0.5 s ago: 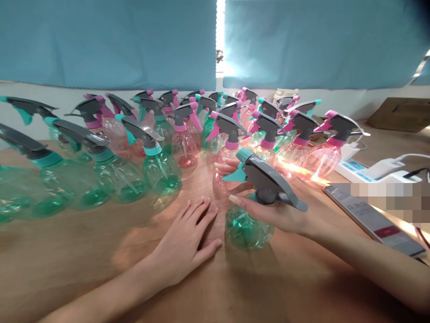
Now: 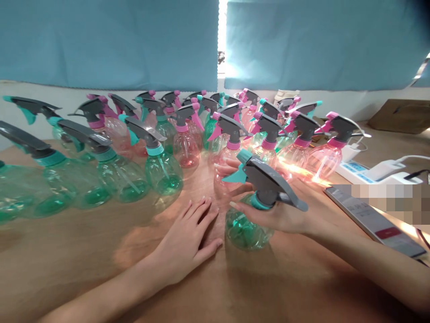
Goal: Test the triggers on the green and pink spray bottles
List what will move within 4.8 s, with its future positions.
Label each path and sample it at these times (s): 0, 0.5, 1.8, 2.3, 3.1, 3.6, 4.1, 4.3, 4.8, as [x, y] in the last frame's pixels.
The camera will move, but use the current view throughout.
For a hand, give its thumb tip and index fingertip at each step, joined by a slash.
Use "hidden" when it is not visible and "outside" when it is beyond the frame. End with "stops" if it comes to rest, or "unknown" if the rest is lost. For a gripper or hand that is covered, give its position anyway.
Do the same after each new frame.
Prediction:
green spray bottle with gray and teal trigger: [256, 201] [256, 200] [256, 201] [256, 201] [262, 201] [264, 201] [267, 202] [264, 201] [263, 200]
right hand: [232, 203]/[234, 203] [233, 206]/[225, 189] [235, 200]/[239, 201] [231, 210]/[228, 204] [239, 201]/[222, 173] [251, 200]/[230, 189] [256, 204]/[284, 204] [251, 201]/[255, 199] [242, 199]/[227, 182]

